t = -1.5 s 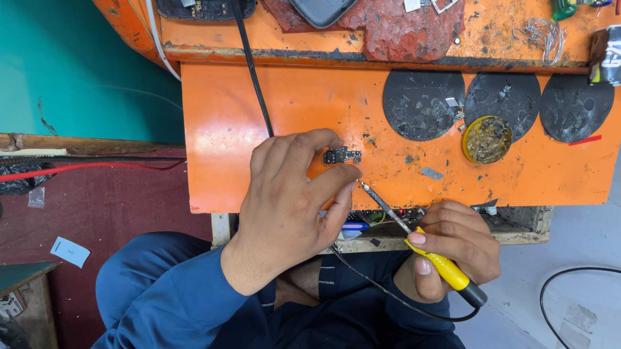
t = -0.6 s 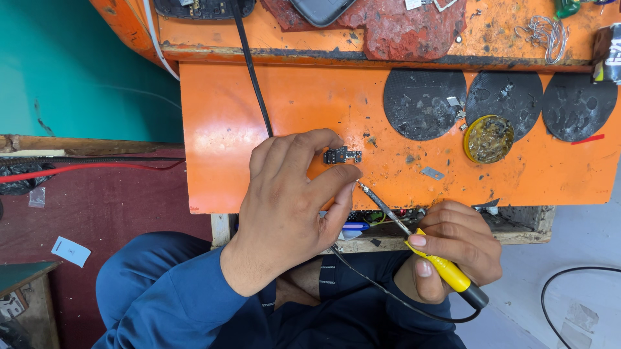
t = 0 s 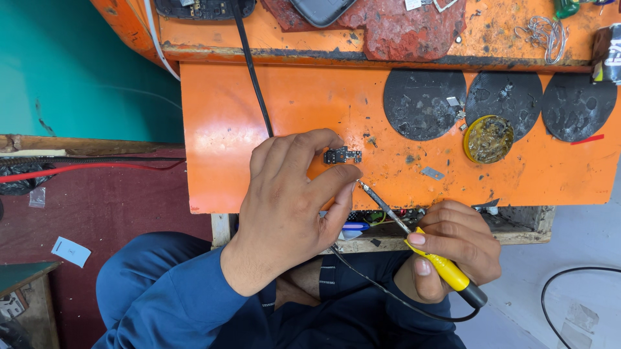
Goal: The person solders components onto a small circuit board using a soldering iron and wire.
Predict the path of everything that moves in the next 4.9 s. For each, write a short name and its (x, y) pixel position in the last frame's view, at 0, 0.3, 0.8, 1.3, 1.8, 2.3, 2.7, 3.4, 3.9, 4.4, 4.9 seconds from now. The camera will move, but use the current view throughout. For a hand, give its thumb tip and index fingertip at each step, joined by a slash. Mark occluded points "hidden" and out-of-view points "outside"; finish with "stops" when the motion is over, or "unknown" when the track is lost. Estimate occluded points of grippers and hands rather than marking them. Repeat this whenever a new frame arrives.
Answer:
yellow-handled soldering iron: (428, 253) (428, 253) (428, 253) (427, 254) (444, 251) (450, 250) (451, 250) (448, 248) (442, 250) (441, 249) (439, 245)
left hand: (348, 190)/(353, 173) (347, 192)/(353, 174) (348, 190)/(353, 174) (346, 192)/(354, 174) (346, 190)/(355, 173) (354, 192)/(353, 182) (349, 188)/(347, 178) (343, 175)/(356, 159) (347, 174)/(353, 160) (350, 177)/(356, 163) (350, 176)/(354, 157)
right hand: (416, 256)/(419, 232) (417, 257)/(420, 232) (416, 256)/(417, 231) (415, 258)/(416, 234) (436, 263)/(441, 238) (453, 260)/(462, 235) (454, 261)/(460, 234) (448, 260)/(456, 232) (442, 260)/(449, 235) (438, 258)/(446, 235) (436, 255)/(443, 231)

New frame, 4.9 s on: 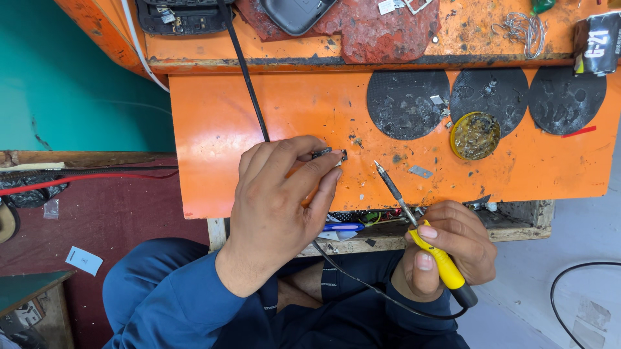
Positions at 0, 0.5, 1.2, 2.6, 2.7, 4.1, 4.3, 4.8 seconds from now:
yellow-handled soldering iron: (426, 240) (405, 202) (402, 198) (437, 210) (438, 210) (421, 217) stops
small black circuit board: (329, 154) (357, 179) (350, 197) stops
left hand: (335, 175)/(337, 157) (349, 200)/(352, 179) (333, 206)/(337, 189) (304, 212)/(308, 188) (309, 212)/(307, 189) (324, 226)/(309, 195) (324, 229)/(310, 194) (315, 238)/(314, 200)
right hand: (424, 250)/(430, 226) (370, 209)/(394, 210) (372, 201)/(389, 203) (401, 240)/(433, 218) (402, 240)/(432, 219) (395, 242)/(412, 218) stops

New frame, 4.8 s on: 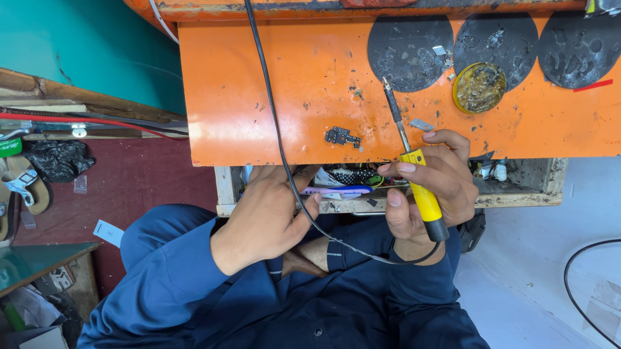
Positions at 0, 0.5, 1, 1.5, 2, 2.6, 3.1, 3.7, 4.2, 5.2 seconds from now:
yellow-handled soldering iron: (414, 164) (416, 163) (417, 162) (398, 149) (398, 150) (392, 158) (387, 162) (394, 161) (434, 170) (441, 193)
small black circuit board: (342, 137) (342, 137) (342, 137) (342, 137) (342, 137) (342, 137) (343, 145) (355, 154) (375, 175) (373, 168)
tiny silver connector: hidden hidden hidden hidden (304, 115) hidden hidden hidden hidden (383, 172)
left hand: (315, 200)/(316, 165) (311, 200)/(321, 167) (268, 255)/(273, 205) (313, 136)/(320, 123) (298, 133)/(304, 102) (302, 141)/(298, 125) (338, 175)/(343, 159) (338, 178)/(347, 164) (356, 190)/(365, 172) (363, 197)/(378, 181)
right hand: (389, 193)/(406, 164) (391, 194)/(407, 166) (389, 189)/(408, 162) (355, 162)/(383, 154) (366, 153)/(384, 153) (351, 165)/(375, 165) (353, 168)/(363, 166) (363, 161)/(371, 166) (375, 176)/(406, 178) (380, 186)/(428, 202)

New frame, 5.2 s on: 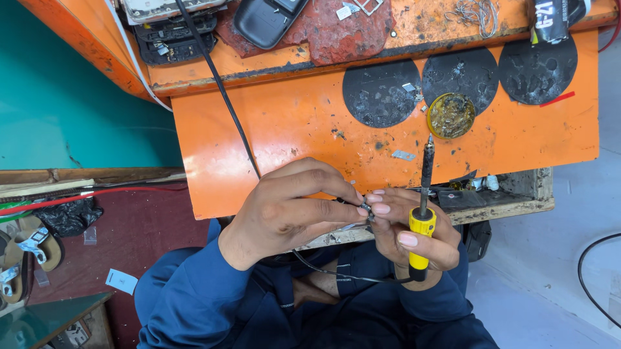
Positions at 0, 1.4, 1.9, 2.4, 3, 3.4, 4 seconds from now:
yellow-handled soldering iron: (423, 217) (428, 212) (438, 197) (407, 218) (390, 214) stops
small black circuit board: (357, 205) (369, 205) (326, 166) (316, 147) (319, 151) stops
tiny silver connector: (367, 207) (373, 206) (348, 175) (323, 145) (326, 150) stops
left hand: (352, 229)/(363, 216) (347, 215)/(363, 205) (327, 174)/(328, 160) (318, 159)/(314, 142) (322, 163)/(318, 145) stops
right hand: (370, 214)/(411, 228) (373, 209)/(412, 218) (395, 211)/(426, 206) (406, 240)/(433, 213) (382, 228)/(404, 208) (381, 227)/(404, 207) (387, 226)/(406, 205)

